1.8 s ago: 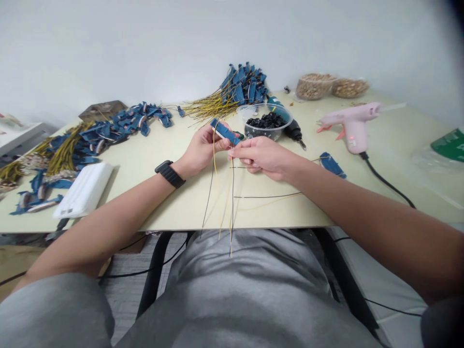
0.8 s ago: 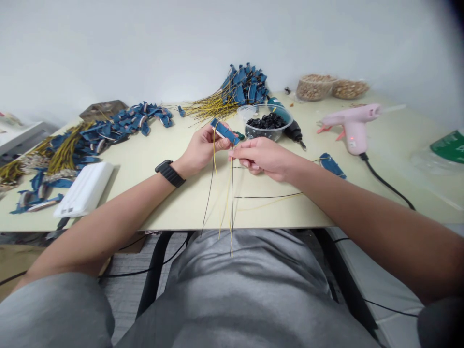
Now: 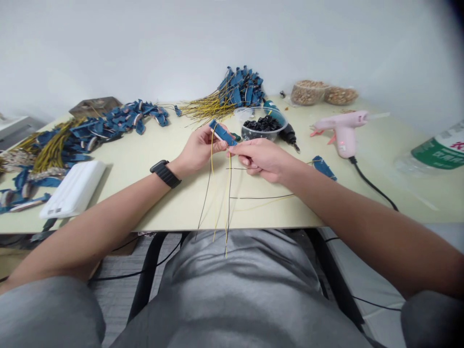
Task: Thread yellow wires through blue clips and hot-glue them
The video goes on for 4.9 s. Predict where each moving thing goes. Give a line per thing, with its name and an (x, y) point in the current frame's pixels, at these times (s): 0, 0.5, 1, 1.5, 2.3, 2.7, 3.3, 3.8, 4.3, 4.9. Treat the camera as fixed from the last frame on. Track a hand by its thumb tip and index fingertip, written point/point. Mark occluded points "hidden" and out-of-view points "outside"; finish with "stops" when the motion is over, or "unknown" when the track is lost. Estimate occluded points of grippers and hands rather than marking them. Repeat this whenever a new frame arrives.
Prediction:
blue clip with yellow and black wires: (222, 133) (223, 133) (221, 131) (217, 132) (189, 136) (188, 137) (218, 132) (224, 133) stops
left hand: (234, 146)/(227, 140) (234, 147)/(228, 139) (233, 141)/(228, 139) (225, 144)/(221, 139) (172, 140)/(201, 142) (179, 149)/(200, 145) (226, 146)/(224, 139) (233, 151)/(228, 138) stops
right hand: (227, 151)/(236, 157) (228, 151)/(239, 157) (225, 150)/(236, 157) (217, 156)/(223, 164) (213, 172)/(217, 171) (216, 169)/(217, 171) (226, 150)/(227, 158) (228, 152)/(233, 153) stops

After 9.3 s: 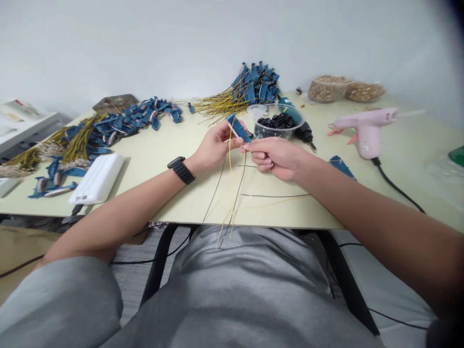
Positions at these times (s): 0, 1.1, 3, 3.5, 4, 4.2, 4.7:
blue clip with yellow and black wires: (239, 129) (239, 128) (235, 109) (228, 102) (222, 111) (215, 109) (228, 118)
left hand: (248, 143)/(243, 134) (246, 146)/(243, 134) (247, 119)/(243, 116) (239, 113)/(234, 114) (230, 120)/(228, 118) (224, 116)/(220, 117) (236, 128)/(233, 125)
right hand: (242, 150)/(249, 149) (241, 149)/(246, 151) (355, 144)/(367, 149) (351, 142)/(360, 146) (353, 139)/(368, 154) (256, 135)/(270, 144) (232, 138)/(241, 140)

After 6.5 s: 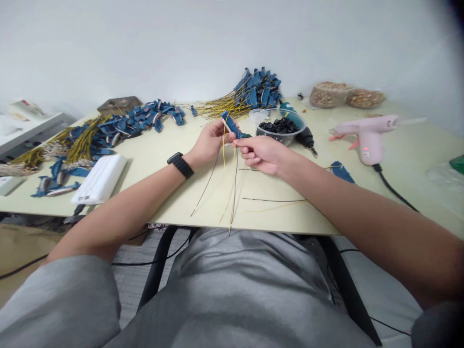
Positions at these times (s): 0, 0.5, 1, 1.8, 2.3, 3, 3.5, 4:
left hand: (238, 137)/(235, 131) (239, 139)/(236, 132) (241, 136)/(238, 132) (245, 142)/(241, 137) (245, 141)/(241, 136) (242, 135)/(237, 134) (222, 124)/(236, 132) (221, 128)/(234, 138)
right hand: (234, 144)/(237, 144) (236, 140)/(240, 150) (382, 161)/(397, 179) (290, 146)/(310, 156) (284, 147)/(290, 155) (308, 152)/(336, 166) (277, 140)/(293, 153) (276, 144)/(291, 157)

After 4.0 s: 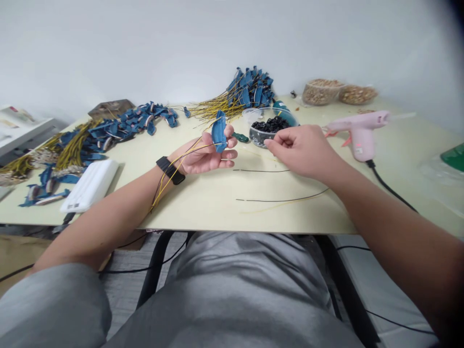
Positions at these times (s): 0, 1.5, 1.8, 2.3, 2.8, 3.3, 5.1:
blue clip with yellow and black wires: (219, 131) (239, 139) (242, 140) (241, 140) (230, 128) (224, 125) (224, 131)
pink hot glue gun: (361, 130) (361, 130) (361, 130) (361, 130) (361, 130) (361, 130) (284, 107)
left hand: (209, 130)/(226, 139) (250, 149)/(245, 150) (254, 150)/(248, 152) (253, 151)/(246, 149) (237, 134)/(234, 134) (233, 128)/(228, 130) (234, 139)/(225, 140)
right hand: (268, 143)/(283, 156) (240, 160)/(243, 168) (242, 161)/(244, 163) (240, 163)/(240, 169) (233, 170)/(237, 176) (233, 173)/(235, 178) (269, 135)/(275, 136)

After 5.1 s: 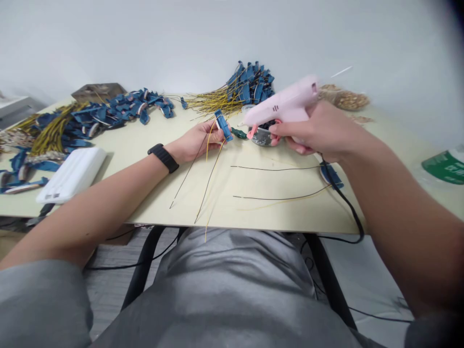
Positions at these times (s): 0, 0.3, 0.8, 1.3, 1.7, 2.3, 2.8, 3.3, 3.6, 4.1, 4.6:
pink hot glue gun: (288, 104) (279, 116) (271, 122) stops
right hand: (270, 133)/(276, 133) (263, 140)/(269, 143) (255, 144)/(267, 141) (255, 143)/(268, 144) (257, 144)/(270, 147) (252, 145)/(268, 143) (258, 143)/(272, 148) (251, 147)/(270, 146) (253, 148)/(270, 145) stops

